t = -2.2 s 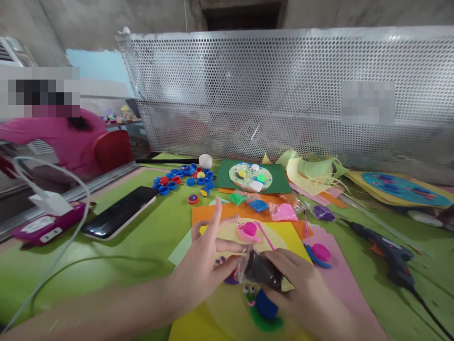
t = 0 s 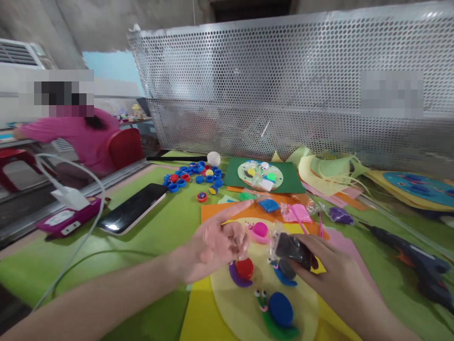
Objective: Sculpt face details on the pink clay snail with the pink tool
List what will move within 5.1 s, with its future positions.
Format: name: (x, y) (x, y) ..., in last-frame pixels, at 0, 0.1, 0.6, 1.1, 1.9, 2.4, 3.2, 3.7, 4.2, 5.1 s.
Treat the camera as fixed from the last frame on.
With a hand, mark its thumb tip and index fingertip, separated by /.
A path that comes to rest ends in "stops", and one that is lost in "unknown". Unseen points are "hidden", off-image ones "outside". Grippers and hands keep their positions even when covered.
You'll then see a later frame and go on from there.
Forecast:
bag of black clay: (292, 249) (291, 249) (290, 250) (313, 227) (313, 234) (315, 234) (318, 240) (320, 238) (313, 246) (320, 246)
pink sculpting tool: (304, 229) (304, 230) (302, 229) (322, 208) (308, 210) hidden hidden hidden hidden (318, 214)
left hand: (206, 255)/(245, 199) (209, 263)/(247, 202) (231, 255)/(247, 201) (233, 261)/(252, 210) (248, 242)/(252, 224) (254, 252)/(252, 236) (253, 248)/(255, 247) (253, 260)/(254, 245) (252, 253)/(258, 250) (254, 261)/(257, 260)
right hand: (296, 257)/(288, 245) (296, 258)/(287, 244) (296, 255)/(287, 243) (308, 230)/(308, 226) (302, 244)/(298, 223) (298, 240)/(299, 235) (304, 223)/(302, 236) (316, 216)/(307, 222) (310, 228)/(300, 236) (309, 236)/(303, 238)

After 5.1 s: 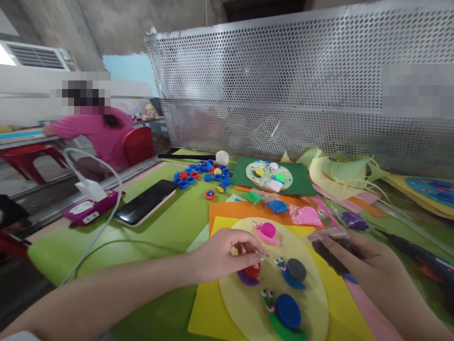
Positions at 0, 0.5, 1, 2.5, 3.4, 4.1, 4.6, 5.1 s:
bag of black clay: (333, 250) (335, 245) (318, 239) (325, 236) stops
pink sculpting tool: (331, 217) (330, 215) hidden (336, 220) (318, 241) (320, 257) (293, 243) hidden
left hand: (263, 260)/(266, 259) (264, 268)/(271, 241) (259, 258)/(265, 237) (261, 261)/(260, 226) (266, 265)/(270, 240) (265, 254)/(264, 233) (265, 259)/(277, 236) (257, 274)/(258, 216)
right hand: (321, 239)/(315, 240) (316, 237)/(313, 239) (304, 229)/(307, 230) (310, 223)/(311, 212) (313, 252)/(294, 235) (318, 268)/(301, 258) (259, 260)/(273, 239) (274, 273)/(287, 245)

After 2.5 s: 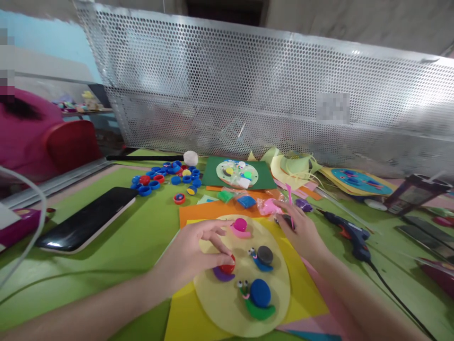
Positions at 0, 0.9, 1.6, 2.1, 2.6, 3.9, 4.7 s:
pink sculpting tool: (292, 208) (280, 228) (283, 242) (262, 234) hidden (259, 242) (251, 237)
left hand: (236, 258)/(232, 225) (240, 260)/(242, 236) (239, 250)/(236, 230) (239, 255)/(248, 231) (233, 271)/(230, 215) (244, 303)/(262, 252) (245, 298)/(261, 245)
right hand: (273, 214)/(273, 204) (277, 239)/(262, 227) (282, 251)/(268, 246) (234, 257)/(245, 235) (247, 266)/(257, 238) (245, 263)/(241, 228) (248, 275)/(236, 235)

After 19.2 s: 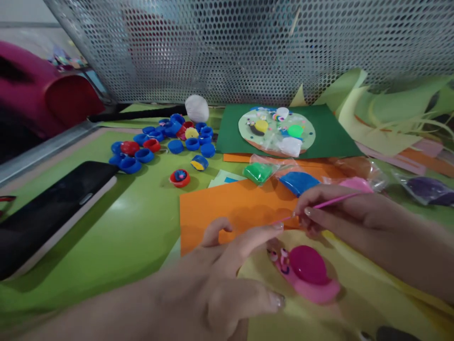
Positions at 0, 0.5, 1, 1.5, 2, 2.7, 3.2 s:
left hand: (242, 307)/(278, 284) (230, 282)/(258, 264) unknown
right hand: (305, 208)/(300, 228) (307, 209)/(298, 219) (311, 211)/(313, 234) (310, 214)/(305, 227) (308, 211)/(302, 225) (306, 207)/(300, 223) (307, 208)/(304, 223)

